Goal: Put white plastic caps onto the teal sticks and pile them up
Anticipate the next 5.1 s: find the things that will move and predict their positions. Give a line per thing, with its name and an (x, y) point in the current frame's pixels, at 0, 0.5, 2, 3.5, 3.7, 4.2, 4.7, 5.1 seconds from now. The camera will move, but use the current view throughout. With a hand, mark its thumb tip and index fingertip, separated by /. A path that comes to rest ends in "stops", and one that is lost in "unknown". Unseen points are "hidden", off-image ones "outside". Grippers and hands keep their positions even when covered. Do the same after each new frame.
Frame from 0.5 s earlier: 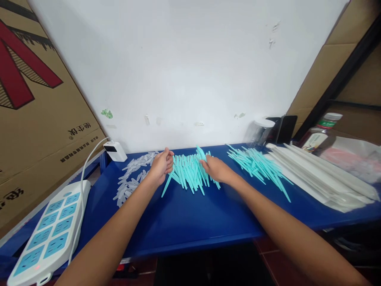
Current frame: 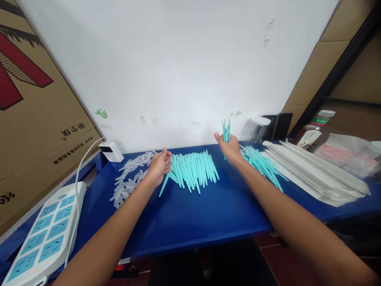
bunch of teal sticks: (226, 132) (215, 133) (203, 152) stops
left hand: (170, 145)/(171, 155) (177, 154)/(178, 151) (184, 154)/(181, 159) (178, 159)/(181, 161) (183, 156)/(184, 156) (178, 158)/(173, 161) (173, 151)/(170, 163) (183, 154)/(182, 161)
right hand: (215, 133)/(223, 142) (211, 135)/(213, 144) (203, 153)/(210, 157) (202, 155)/(207, 161) stops

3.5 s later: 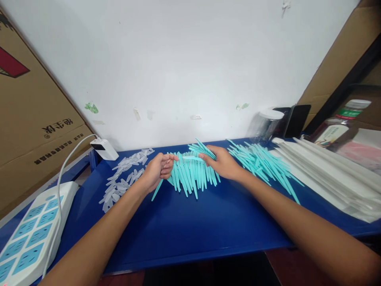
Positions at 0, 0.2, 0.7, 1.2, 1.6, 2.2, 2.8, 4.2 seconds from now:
left hand: (172, 159)/(176, 161) (178, 156)/(180, 155) (172, 158)/(167, 162) (167, 150)/(163, 164) (178, 153)/(177, 161) (174, 148)/(171, 158) (181, 156)/(180, 153) (182, 160)/(181, 158)

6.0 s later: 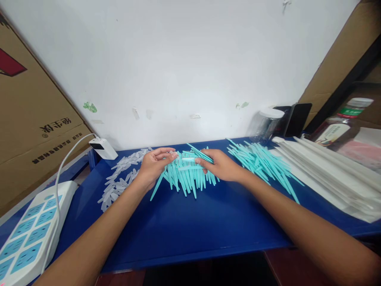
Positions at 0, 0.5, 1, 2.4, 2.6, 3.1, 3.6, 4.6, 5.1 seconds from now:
bunch of teal sticks: (198, 157) (198, 159) (196, 160) (199, 157) (199, 157) (197, 160) (196, 161) (196, 162) (194, 169)
left hand: (180, 155)/(176, 152) (176, 150)/(174, 152) (183, 160)/(180, 159) (171, 155)/(175, 148) (173, 152)/(173, 147) (173, 150)/(172, 147) (179, 154)/(177, 154) (181, 160)/(182, 158) (184, 167)/(188, 166)
right hand: (195, 160)/(204, 166) (194, 164)/(204, 169) (193, 167)/(200, 172) (196, 161)/(203, 167) (195, 161)/(204, 166) (194, 166)/(202, 170) (194, 168)/(199, 172) (195, 170)/(201, 175) (191, 178)/(199, 182)

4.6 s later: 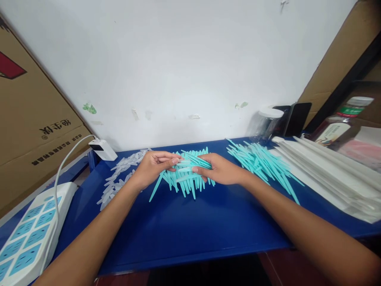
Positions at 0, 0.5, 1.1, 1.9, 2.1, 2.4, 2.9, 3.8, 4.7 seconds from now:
bunch of teal sticks: (194, 163) (193, 170) (191, 172) (190, 164) (190, 167) (186, 160) (187, 161) (187, 164) (187, 168)
left hand: (179, 161)/(180, 158) (182, 168)/(187, 167) (184, 172)/(182, 175) (192, 164)/(188, 169) (190, 164)/(187, 170) (179, 152)/(177, 159) (175, 151)/(177, 160) (174, 153)/(172, 164) (176, 156)/(175, 166)
right hand: (193, 170)/(200, 175) (189, 179)/(198, 183) (188, 183)/(189, 175) (189, 166)/(187, 160) (189, 162)/(190, 168) (194, 155)/(206, 170) (191, 162)/(198, 175) (189, 166)/(199, 181) (183, 174)/(190, 187)

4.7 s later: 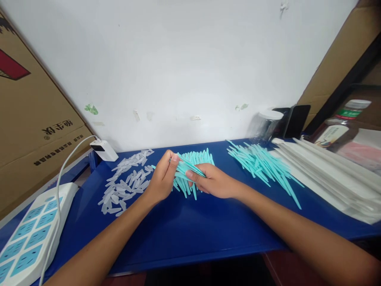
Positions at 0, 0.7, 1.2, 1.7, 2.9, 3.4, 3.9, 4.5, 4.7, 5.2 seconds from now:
bunch of teal sticks: (189, 168) (256, 142) (237, 127) (215, 145) (207, 151) (194, 161) (193, 161) (195, 157) (197, 154) (196, 159)
handful of white plastic caps: hidden hidden hidden hidden (135, 168) (153, 166) (139, 161) (166, 165) (166, 167) (169, 163)
left hand: (178, 157)/(177, 167) (166, 147)/(170, 153) (158, 158)/(152, 162) (156, 165)/(140, 157) (145, 158)/(141, 165) (159, 152)/(156, 157) (142, 153)/(142, 152) (176, 154)/(181, 160) (176, 154)/(180, 161) (180, 160)/(177, 165)
right hand: (185, 175)/(192, 187) (251, 145)/(261, 150) (229, 128)/(231, 145) (206, 150)/(216, 159) (204, 156)/(211, 161) (198, 165)/(200, 172) (196, 164)/(200, 173) (198, 160)/(201, 167) (199, 158)/(203, 165) (200, 164)/(202, 170)

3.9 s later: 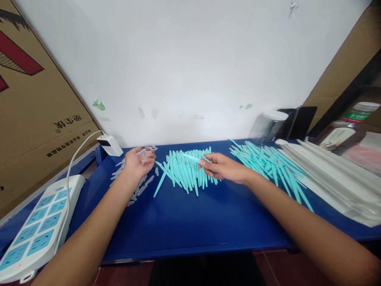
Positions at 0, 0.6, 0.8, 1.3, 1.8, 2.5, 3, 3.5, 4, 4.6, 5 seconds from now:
bunch of teal sticks: (196, 159) (198, 154) (199, 152) (199, 157) (198, 160) (200, 158) (200, 161) (198, 156) (200, 154) (202, 153) (201, 156)
handful of white plastic caps: (143, 156) (170, 162) (169, 163) (172, 159) (170, 160) (167, 158) (171, 162) (170, 159) (169, 156) (165, 157) hidden
left hand: (146, 150)/(146, 149) (179, 151)/(183, 157) (179, 151)/(183, 158) (183, 158)/(180, 162) (183, 159)/(183, 164) (181, 156)/(181, 162) (189, 162)/(187, 169) (180, 155)/(184, 162) (181, 153)/(179, 156) (179, 153)/(181, 154) (181, 159)/(184, 154)
right hand: (199, 162)/(202, 170) (201, 158)/(204, 165) (202, 156)/(205, 163) (202, 162)/(204, 168) (203, 165)/(207, 170) (204, 163)/(207, 168) (199, 167)/(207, 173) (203, 158)/(208, 170) (204, 155)/(212, 169) (207, 155)/(214, 168) (204, 157)/(207, 168)

